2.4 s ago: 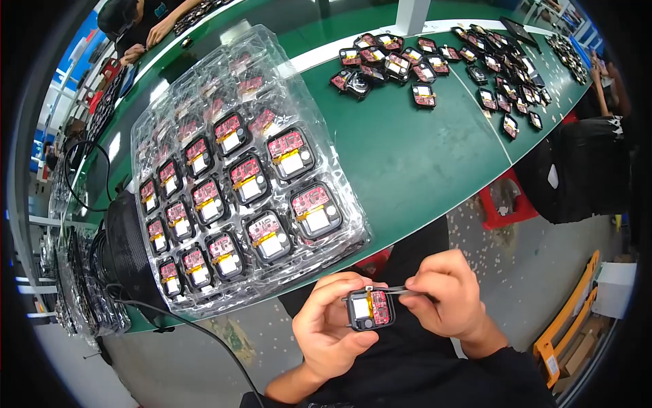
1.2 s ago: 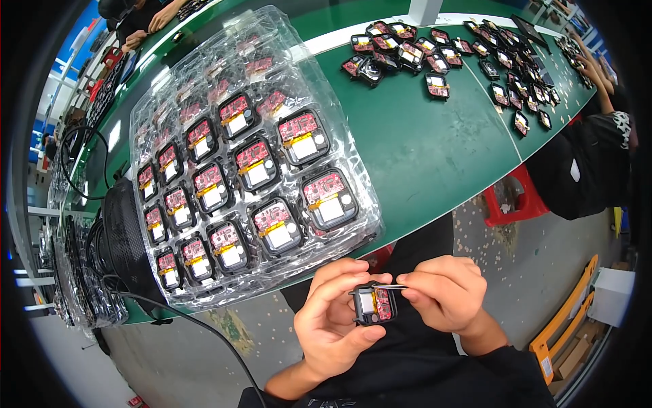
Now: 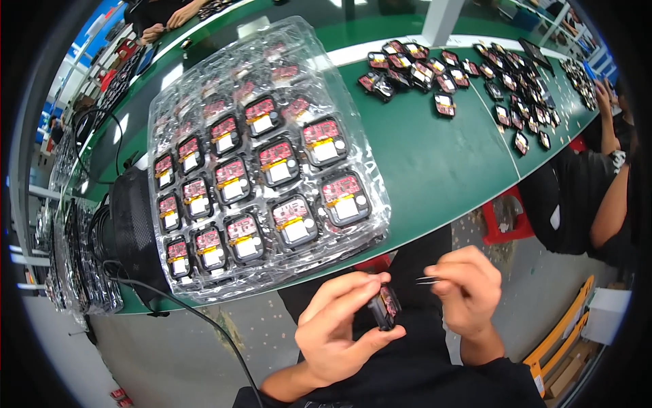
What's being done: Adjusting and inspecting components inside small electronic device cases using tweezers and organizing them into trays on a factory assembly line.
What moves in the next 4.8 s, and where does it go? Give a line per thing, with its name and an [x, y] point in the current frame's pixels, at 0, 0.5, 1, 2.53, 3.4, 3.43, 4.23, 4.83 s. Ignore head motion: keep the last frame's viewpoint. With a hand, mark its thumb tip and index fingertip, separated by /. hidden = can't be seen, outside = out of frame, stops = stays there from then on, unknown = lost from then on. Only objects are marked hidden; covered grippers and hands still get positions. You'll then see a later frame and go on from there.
metal tweezers: [428, 279] [383, 200] [325, 115] hidden [409, 285] [405, 286] [380, 286] [383, 290]
black watch case with red circuit board: [384, 307] [367, 189] [311, 101] [299, 107] stops
black watch case with red circuit board: [444, 105] [444, 105] hidden [452, 155] [385, 299] [384, 298] [368, 302] [374, 303]
left hand: [403, 331]/[376, 282] [346, 300]/[309, 287] [282, 269]/[277, 258] [384, 315]/[395, 313] [392, 328]/[371, 279] [391, 325]/[370, 278] [376, 325]/[343, 280] [378, 327]/[351, 279]
right hand: [421, 284]/[429, 267] [403, 204]/[396, 178] [355, 112]/[327, 105] [445, 167]/[449, 145] [406, 310]/[414, 263] [407, 304]/[411, 266] [395, 288]/[398, 271] [392, 292]/[398, 281]

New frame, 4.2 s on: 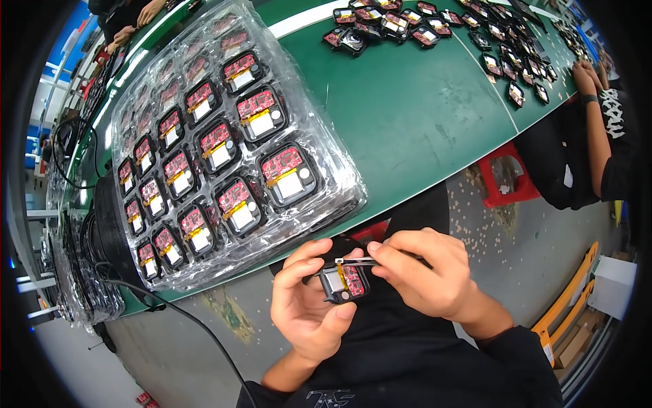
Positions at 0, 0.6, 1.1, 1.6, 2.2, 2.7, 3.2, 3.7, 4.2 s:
metal tweezers: [359, 261] [364, 266] [356, 260] [393, 346] [256, 41] [263, 58] [351, 66] [347, 95] [440, 133]
black watch case with red circuit board: [343, 282] [350, 283] [345, 277] [324, 316] [224, 46] stops
black watch case with red circuit board: [352, 43] [352, 43] [352, 43] [352, 43] hidden hidden [358, 43] [335, 80] [398, 161]
left hand: [355, 307]/[314, 258] [359, 309]/[323, 256] [355, 300]/[322, 248] [366, 307]/[307, 313] [288, 254]/[273, 244] [288, 251]/[279, 246] [289, 257]/[280, 248] [380, 296]/[392, 299] [400, 286]/[390, 258]
right hand: [378, 263]/[377, 244] [375, 267]/[379, 255] [376, 261]/[376, 250] [353, 309]/[345, 288] [269, 39]/[248, 35] [292, 36]/[253, 43] [363, 66]/[364, 53] [350, 101]/[345, 67] [409, 135]/[400, 138]

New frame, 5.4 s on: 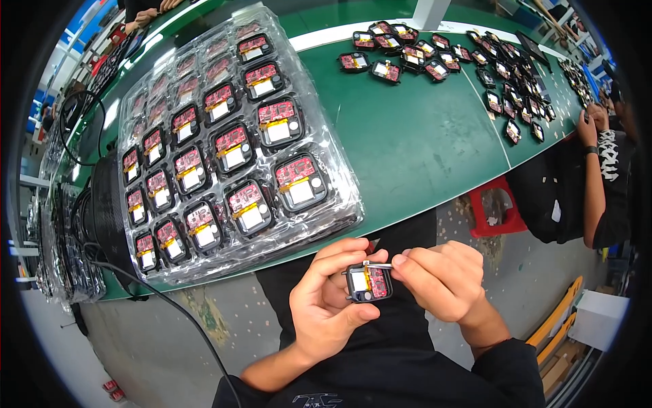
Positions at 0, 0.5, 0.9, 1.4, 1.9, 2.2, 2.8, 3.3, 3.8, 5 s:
metal tweezers: [380, 265] [384, 269] [379, 267] [382, 266] [370, 263] [410, 322] [256, 22] [264, 43] [361, 96] [374, 263]
black watch case with red circuit board: [369, 283] [369, 283] [367, 282] [363, 281] [358, 277] [366, 313] [245, 24] [246, 32] [246, 26] [246, 26]
black watch case with red circuit board: [354, 62] [354, 62] [354, 62] [354, 62] [354, 62] [354, 62] [354, 62] [354, 62] [359, 76] [353, 278]
left hand: [380, 315]/[361, 252] [378, 316]/[364, 253] [376, 309]/[362, 250] [371, 306]/[360, 247] [373, 304]/[354, 246] [384, 319]/[363, 299] [283, 259]/[266, 248] [272, 250]/[258, 236] [324, 323]/[322, 324] [372, 311]/[345, 253]
right hand: [402, 268]/[402, 258] [396, 273]/[403, 262] [393, 270]/[397, 261] [393, 268]/[398, 260] [389, 267]/[389, 257] [373, 332]/[387, 293] [262, 24]/[259, 18] [289, 36]/[267, 36] [364, 100]/[364, 83] [393, 270]/[381, 253]

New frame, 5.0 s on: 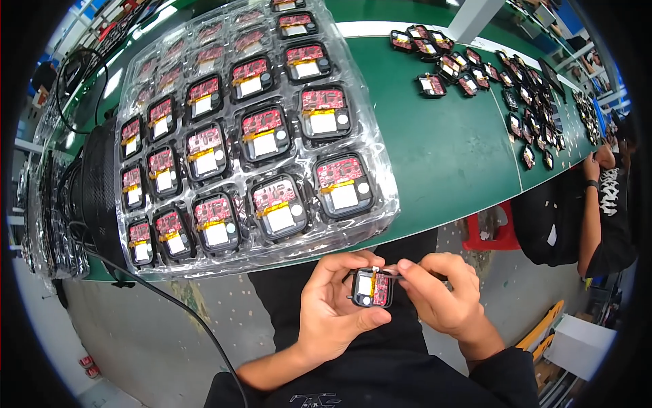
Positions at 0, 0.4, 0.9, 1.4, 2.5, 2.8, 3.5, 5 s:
metal tweezers: [389, 272] [388, 276] [386, 275] [419, 300] [275, 50] [402, 25] hidden [385, 274]
black watch case with red circuit board: [373, 289] [374, 289] [375, 292] [369, 316] [246, 40] stops
black watch case with red circuit board: [432, 86] [432, 86] [432, 86] [432, 86] [432, 86] [432, 86] [421, 296] [371, 291]
left hand: [387, 322]/[363, 261] [390, 321]/[366, 263] [392, 325]/[366, 267] [397, 326]/[363, 296] [309, 273]/[307, 262] [312, 296]/[310, 293] [401, 314]/[391, 291] [379, 316]/[368, 255]
right hand: [405, 280]/[400, 263] [402, 279]/[402, 272] [398, 278]/[402, 273] [398, 316]/[410, 292] [299, 37]/[279, 37] [402, 36]/[393, 22] [405, 332]/[428, 254] [398, 274]/[399, 264]

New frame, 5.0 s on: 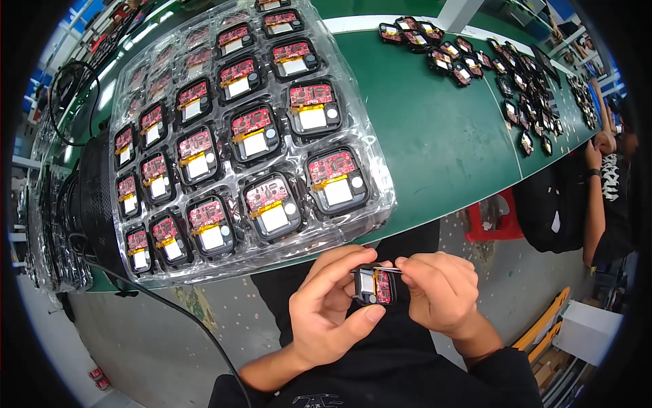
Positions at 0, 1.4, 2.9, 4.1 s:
metal tweezers: [387, 269] [421, 300] [371, 6] [405, 319]
black watch case with red circuit board: [374, 287] [362, 316] [231, 15] [231, 15]
black watch case with red circuit board: [390, 33] [390, 33] hidden [386, 272]
left hand: [383, 312]/[369, 250] [389, 317]/[368, 287] [302, 264]/[301, 258] [376, 280]/[370, 251]
right hand: [401, 268]/[402, 258] [404, 314]/[411, 285] [384, 11]/[391, 11] [385, 288]/[418, 287]

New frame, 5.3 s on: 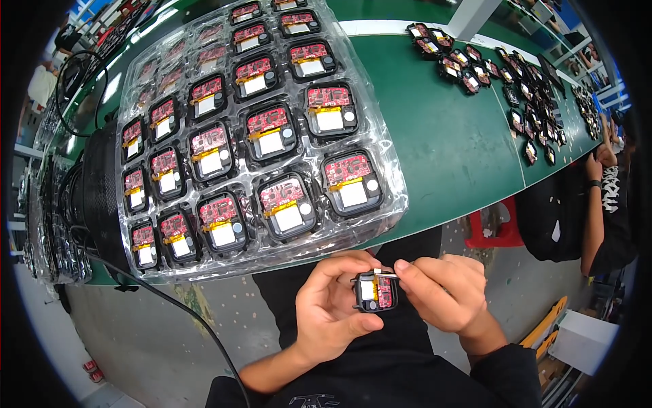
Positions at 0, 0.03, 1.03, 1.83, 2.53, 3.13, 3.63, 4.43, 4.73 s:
metal tweezers: [387, 274] [387, 275] [382, 274] [403, 342] [211, 66] [422, 40] [411, 145] [462, 235] [441, 316]
black watch case with red circuit board: [376, 292] [376, 292] [370, 292] [369, 322] [207, 59] [206, 54] stops
black watch case with red circuit board: hidden hidden hidden hidden hidden hidden [426, 128] [438, 208] [402, 293]
left hand: [380, 332]/[361, 265] [380, 332]/[361, 265] [378, 327]/[361, 263] [382, 321]/[359, 322] [296, 265]/[290, 261] [321, 336]/[315, 342] [382, 332]/[387, 334] [392, 299]/[391, 279] [396, 321]/[384, 247]
right hand: [407, 273]/[402, 262] [406, 274]/[401, 262] [399, 276]/[394, 265] [358, 335]/[373, 309] [236, 60]/[228, 57] [421, 43]/[423, 30] [414, 152]/[412, 119] [421, 229]/[452, 193] [396, 327]/[423, 275]

